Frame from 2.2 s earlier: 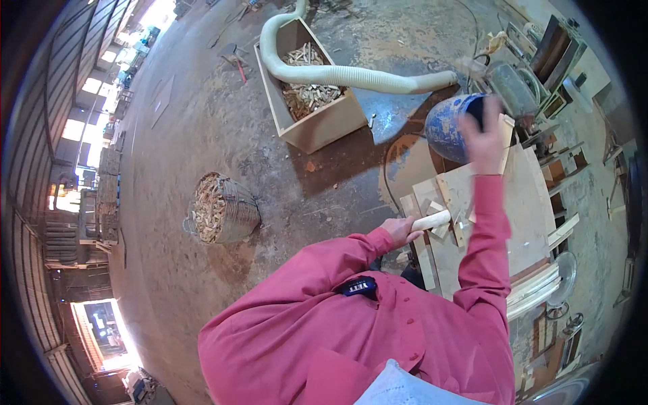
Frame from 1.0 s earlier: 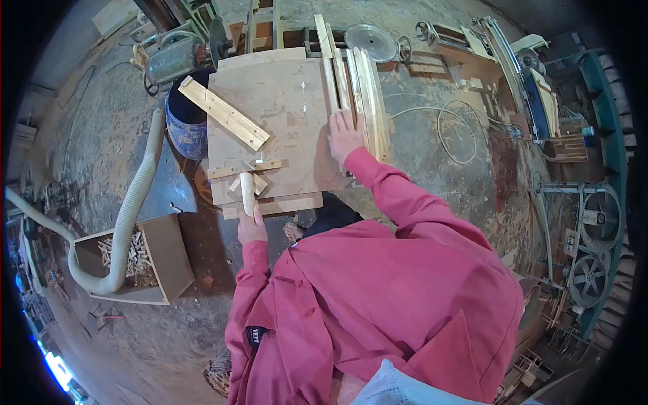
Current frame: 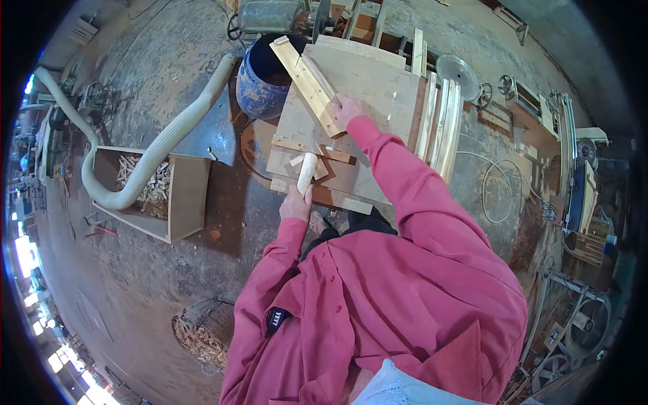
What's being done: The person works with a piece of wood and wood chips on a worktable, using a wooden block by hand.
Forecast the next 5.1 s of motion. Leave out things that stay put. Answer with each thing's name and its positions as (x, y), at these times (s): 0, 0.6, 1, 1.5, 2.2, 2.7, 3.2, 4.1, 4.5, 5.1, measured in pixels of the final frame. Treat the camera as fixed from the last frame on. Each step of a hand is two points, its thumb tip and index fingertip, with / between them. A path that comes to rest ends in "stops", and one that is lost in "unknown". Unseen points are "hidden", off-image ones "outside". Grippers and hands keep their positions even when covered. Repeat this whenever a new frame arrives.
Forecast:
wooden sliding jig with a rounded handle: (307, 172) (311, 156) (320, 126) (318, 128) (312, 154) (320, 123) (318, 127) (318, 137) (322, 113) (315, 142)
pale wood strip: (321, 81) (318, 58) (331, 33) (346, 38) (316, 49) (328, 30) (342, 36) (322, 35) (335, 25) (327, 47)
left hand: (311, 187)/(297, 194) (315, 170)/(301, 177) (323, 139)/(309, 147) (323, 143)/(308, 149) (316, 169)/(302, 177) (324, 138)/(310, 145) (323, 142)/(308, 150) (320, 151)/(307, 158) (326, 129)/(312, 136) (319, 157)/(304, 164)
right hand: (333, 104)/(338, 96) (329, 82)/(334, 74) (336, 57)/(340, 57) (353, 64)/(355, 56) (329, 69)/(330, 67) (335, 48)/(335, 47) (351, 56)/(353, 53) (332, 53)/(332, 53) (341, 37)/(341, 38) (339, 69)/(341, 66)

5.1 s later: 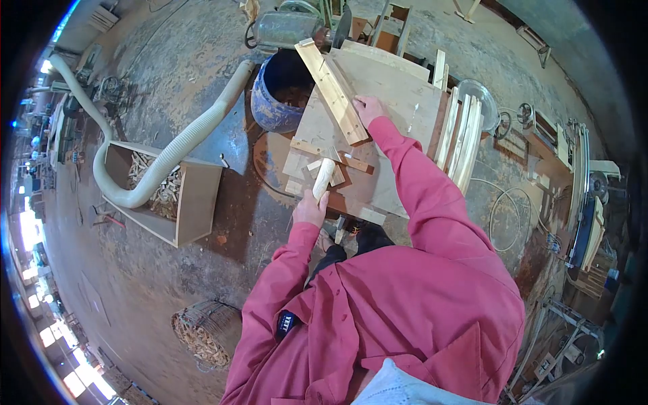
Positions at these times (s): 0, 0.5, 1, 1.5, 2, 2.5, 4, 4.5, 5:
wooden sliding jig with a rounded handle: (324, 177) (324, 177) (334, 147) (326, 171) (322, 184) (331, 155) (324, 175) (333, 149) (326, 169)
pale wood strip: (342, 80) (334, 68) (346, 49) (344, 77) (329, 70) (342, 53) (332, 58) (345, 47) hidden
left hand: (326, 193)/(312, 198) (326, 192)/(312, 197) (336, 165)/(322, 169) (328, 188)/(313, 192) (325, 200)/(311, 204) (334, 172)/(320, 177) (328, 192)/(315, 196) (337, 164)/(323, 170) (329, 186)/(314, 190)
right hand: (355, 100)/(357, 96) (344, 84)/(346, 81) (355, 62)/(357, 62) (354, 94)/(357, 90) (338, 84)/(339, 82) (346, 62)/(346, 61) (333, 65)/(335, 66) (346, 51)/(349, 53) (353, 79)/(358, 77)

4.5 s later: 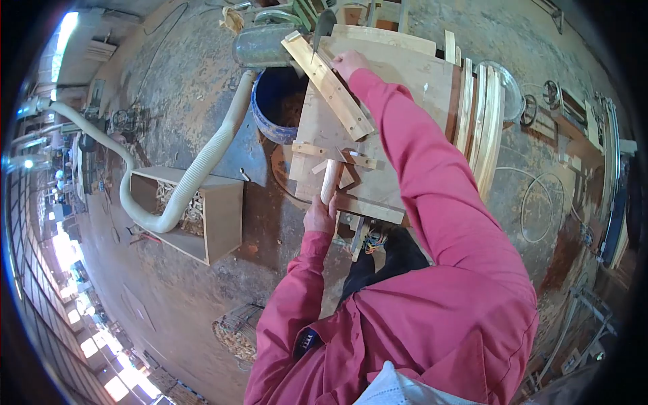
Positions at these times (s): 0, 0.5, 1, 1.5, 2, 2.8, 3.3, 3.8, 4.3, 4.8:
wooden sliding jig with a rounded handle: (331, 180) (325, 204) (313, 230) (318, 231) (322, 232) (320, 231) (327, 200) (330, 180) (324, 216) (326, 206)
pale wood strip: (465, 105) (465, 105) (465, 105) (444, 115) (423, 126) (348, 99) (346, 79) (354, 69) (337, 83) (338, 74)
left hand: (336, 197)/(323, 204) (329, 222)/(317, 224) (318, 246)/(309, 245) (324, 247)/(317, 248) (327, 247)/(316, 248) (323, 246)/(313, 248) (330, 217)/(319, 220) (335, 200)/(322, 203) (327, 233)/(315, 235) (329, 223)/(317, 226)
right hand: (329, 63)/(334, 64) (342, 96)/(350, 90) (342, 149)/(338, 134) (377, 217)/(392, 195) (425, 203)/(428, 186) (343, 156)/(350, 142) (349, 123)/(356, 110) (364, 105)/(370, 95) (347, 131)/(348, 124) (344, 113)/(347, 107)

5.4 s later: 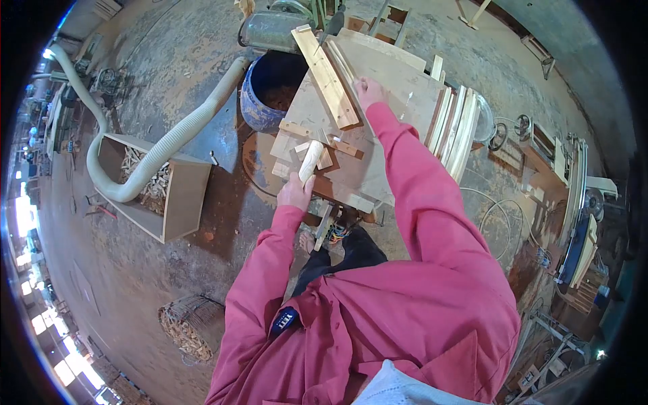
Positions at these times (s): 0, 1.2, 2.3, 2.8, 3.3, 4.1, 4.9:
wooden sliding jig with a rounded handle: (311, 161) (310, 163) (301, 187) (311, 160) (306, 173) stops
pale wood strip: (344, 68) (330, 61) (317, 74) (330, 55) (334, 75) (319, 61) (331, 75)
left hand: (312, 177)/(297, 181) (311, 180)/(297, 184) (302, 205)/(288, 208) (313, 177)/(299, 181) (308, 190)/(293, 194) stops
right hand: (358, 83)/(362, 83) (340, 78)/(342, 75) (328, 92)/(330, 89) (338, 69)/(339, 67) (343, 98)/(348, 93) (331, 77)/(333, 76) (337, 93)/(341, 88)

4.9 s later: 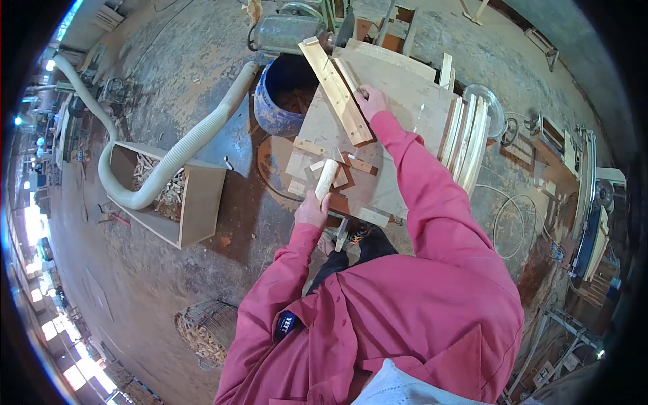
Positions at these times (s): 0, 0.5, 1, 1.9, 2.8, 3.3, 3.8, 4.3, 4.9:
wooden sliding jig with a rounded handle: (326, 178) (322, 193) (332, 164) (322, 194) (330, 167) (328, 171) (319, 193) (315, 213) (318, 207)
pale wood strip: (347, 77) (327, 70) (338, 50) (333, 76) (333, 47) hidden hidden hidden hidden
pale wood strip: (452, 132) (452, 132) (452, 132) (452, 132) (452, 132) (452, 132) (452, 132) (452, 132) (394, 139)
left hand: (328, 195)/(314, 199) (324, 211)/(310, 215) (335, 182)/(320, 187) (322, 212)/(310, 215) (333, 185)/(319, 190) (331, 189)/(318, 193) (321, 211)/(309, 211) (312, 249)/(299, 235) (317, 234)/(304, 223)
right hand: (354, 94)/(358, 90) (336, 83)/(338, 82) (345, 60)/(345, 59) (342, 86)/(345, 82) (337, 55)/(340, 56) (337, 68)/(344, 67) (280, 112)/(287, 79) (399, 197)/(417, 180) (399, 176)/(402, 161)

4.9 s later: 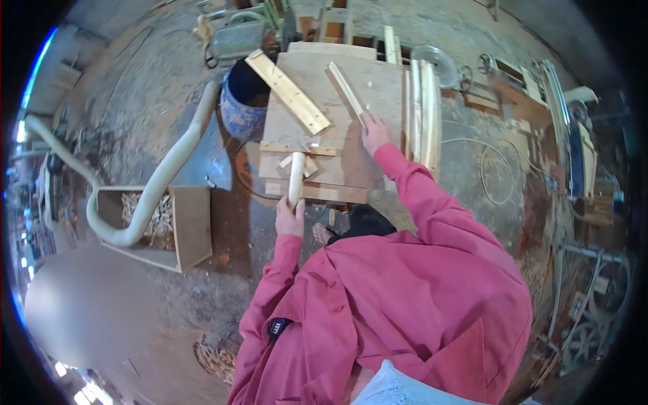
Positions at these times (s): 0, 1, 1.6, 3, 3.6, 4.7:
wooden sliding jig with a rounded handle: (297, 177) (297, 161) (300, 136) (298, 147) (298, 160) (298, 155)
pale wood strip: (348, 95) (298, 77) (296, 66) (305, 69) (291, 70) (301, 75)
left hand: (302, 202)/(287, 196) (304, 173)/(291, 181) (306, 149)/(293, 157) (305, 160)/(292, 168) (303, 174)/(291, 182) (304, 168)/(292, 176)
right hand: (364, 130)/(363, 115) (306, 89)/(311, 82) (311, 71)/(313, 68) (320, 76)/(322, 70) (300, 77)/(301, 76) (313, 83)/(314, 78)

